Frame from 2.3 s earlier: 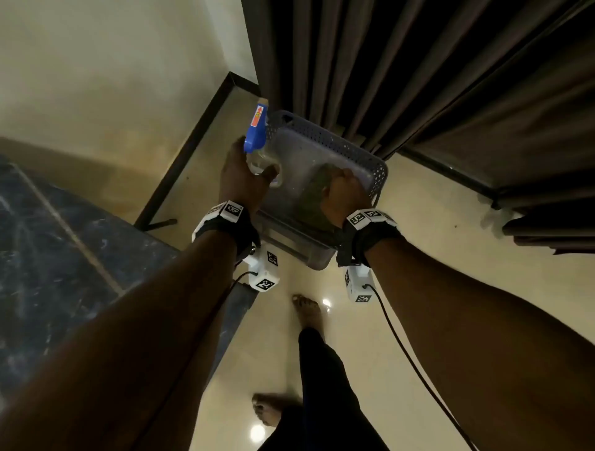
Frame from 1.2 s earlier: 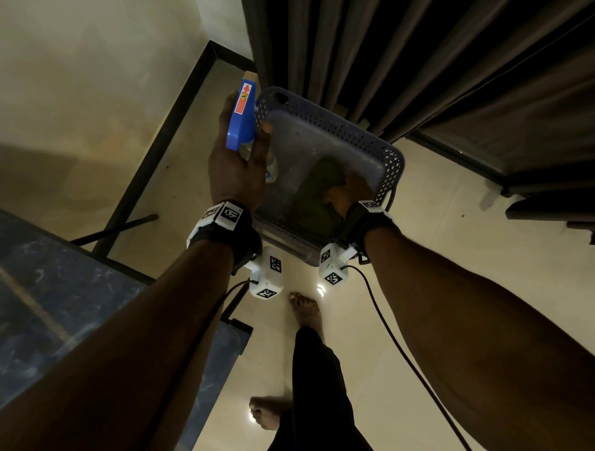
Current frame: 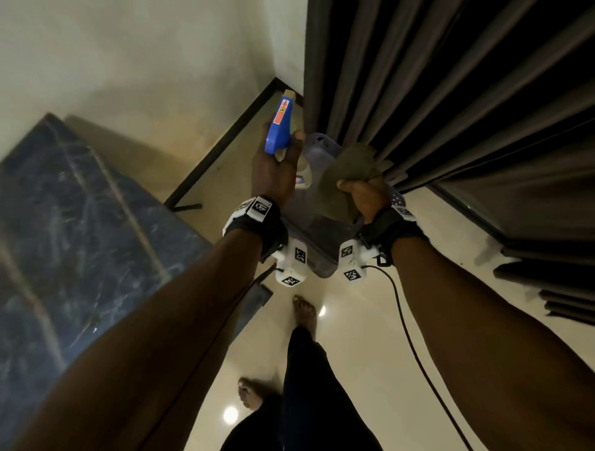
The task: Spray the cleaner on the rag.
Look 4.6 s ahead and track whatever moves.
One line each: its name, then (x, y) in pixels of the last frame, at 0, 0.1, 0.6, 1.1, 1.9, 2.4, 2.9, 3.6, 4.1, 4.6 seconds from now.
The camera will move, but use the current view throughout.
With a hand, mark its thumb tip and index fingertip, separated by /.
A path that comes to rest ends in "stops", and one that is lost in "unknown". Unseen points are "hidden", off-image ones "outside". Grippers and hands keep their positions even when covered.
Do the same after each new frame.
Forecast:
clear spray bottle with blue trigger head: (289, 156) (268, 153) outside outside outside outside outside outside outside outside
folded dark olive rag: (345, 181) (340, 170) (117, 207) outside outside outside outside outside outside outside
left hand: (297, 137)/(287, 137) (271, 126)/(264, 130) outside outside outside outside outside outside outside outside
right hand: (333, 185)/(336, 177) (325, 180)/(328, 165) (114, 223)/(119, 194) outside outside outside outside outside outside outside

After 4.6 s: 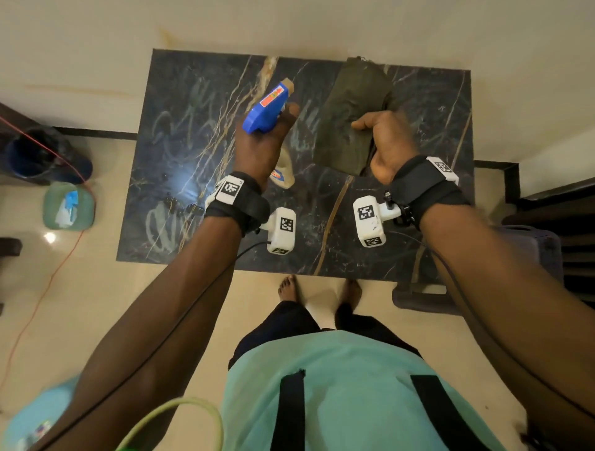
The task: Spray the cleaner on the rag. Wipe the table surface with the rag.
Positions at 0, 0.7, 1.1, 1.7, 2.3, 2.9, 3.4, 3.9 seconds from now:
clear spray bottle with blue trigger head: (274, 147) (270, 149) (262, 157) stops
folded dark olive rag: (351, 116) (341, 135) (359, 174) (483, 230) (446, 281) (418, 273) (451, 264) (465, 288)
left hand: (293, 115)/(285, 119) (289, 123)/(281, 123) (287, 178)/(253, 149) (388, 265)/(379, 242) (396, 269)/(374, 232) (380, 257)/(375, 231) (388, 258)/(375, 231) (387, 257)/(374, 232)
right hand: (356, 131)/(352, 118) (341, 146)/(340, 132) (358, 179)/(357, 170) (477, 227)/(472, 217) (446, 302)/(433, 270) (412, 296)/(405, 263) (440, 280)/(435, 250) (456, 309)/(456, 275)

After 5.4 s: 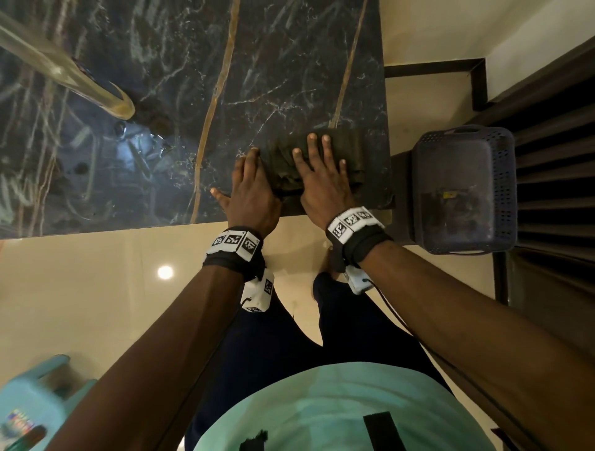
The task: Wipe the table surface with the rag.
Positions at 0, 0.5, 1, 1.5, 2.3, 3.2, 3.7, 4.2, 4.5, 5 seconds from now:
folded dark olive rag: (314, 161) (316, 150) (372, 153) (342, 159) (314, 139) (326, 121) (353, 106) (366, 133) (338, 117) (327, 82)
left hand: (283, 186)/(262, 153) (282, 178)/(264, 152) (297, 180)/(262, 152) (276, 165)/(255, 134) (275, 154)/(243, 124) (285, 150)/(245, 124) (298, 150)/(245, 119) (307, 148)/(259, 109) (307, 128)/(265, 73) (292, 93)/(255, 64)
right hand: (311, 186)/(300, 149) (314, 172)/(302, 138) (363, 177)/(357, 135) (336, 184)/(322, 144) (312, 168)/(291, 131) (324, 149)/(299, 114) (349, 129)/(327, 96) (362, 159)/(343, 121) (333, 144)/(313, 109) (324, 106)/(302, 71)

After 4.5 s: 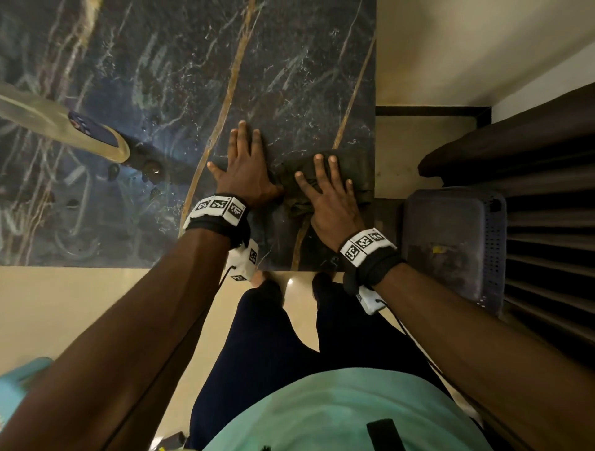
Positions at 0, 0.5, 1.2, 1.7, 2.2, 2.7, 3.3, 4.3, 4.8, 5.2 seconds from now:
folded dark olive rag: (325, 180) (318, 145) (323, 144) (316, 114) (344, 116) (357, 145) (322, 129) (309, 90) (336, 77) (351, 97)
left hand: (293, 189)/(257, 132) (282, 154)/(249, 122) (290, 160)/(248, 122) (285, 163)/(247, 121) (284, 165)/(246, 121) (285, 164)/(247, 120) (285, 162)/(247, 121) (288, 166)/(250, 124) (306, 124)/(266, 66) (309, 124)/(261, 63)
right hand: (319, 206)/(301, 170) (313, 168)/(294, 133) (316, 164)/(301, 129) (307, 134)/(292, 99) (333, 137)/(321, 100) (345, 167)/(338, 126) (311, 146)/(302, 110) (300, 110)/(285, 76) (329, 94)/(314, 60) (339, 118)/(330, 78)

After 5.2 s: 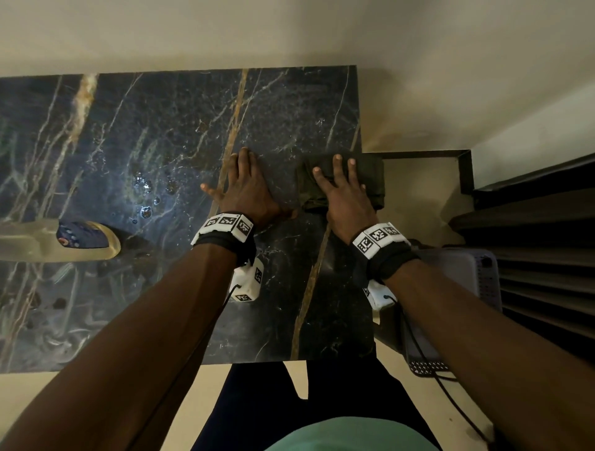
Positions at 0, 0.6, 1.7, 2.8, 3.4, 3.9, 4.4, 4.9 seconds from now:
folded dark olive rag: (340, 182) (345, 161) (300, 155) (291, 115) (332, 132) (299, 115) (311, 90) (346, 98)
left hand: (301, 213)/(251, 154) (299, 215)/(250, 154) (299, 212)/(250, 154) (303, 210)/(257, 151) (310, 195)/(270, 133) (308, 191)/(277, 136) (312, 194)/(271, 133) (311, 194)/(268, 134)
right hand: (330, 202)/(319, 165) (336, 179)/(323, 145) (291, 176)/(276, 147) (282, 126)/(264, 104) (323, 142)/(309, 116) (288, 127)/(274, 103) (301, 101)/(288, 76) (335, 110)/(322, 81)

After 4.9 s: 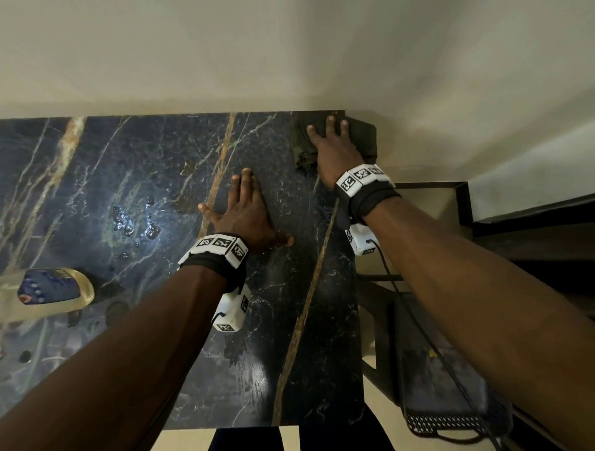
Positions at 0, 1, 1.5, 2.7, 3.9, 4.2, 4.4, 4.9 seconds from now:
folded dark olive rag: (335, 142) (323, 214) (215, 206) (183, 157) (228, 201) (223, 177) (222, 171) (209, 213)
left hand: (297, 242)/(254, 178) (254, 253)/(208, 210) (195, 252)/(152, 199) (193, 250)/(152, 198) (195, 254)/(150, 201) (194, 254)/(150, 200) (194, 255)/(150, 201) (185, 278)/(132, 232)
right hand: (324, 154)/(311, 125) (313, 233)/(300, 197) (215, 227)/(195, 189) (169, 171)/(160, 141) (225, 219)/(205, 187) (217, 196)/(200, 165) (214, 191)/(198, 158) (214, 231)/(185, 202)

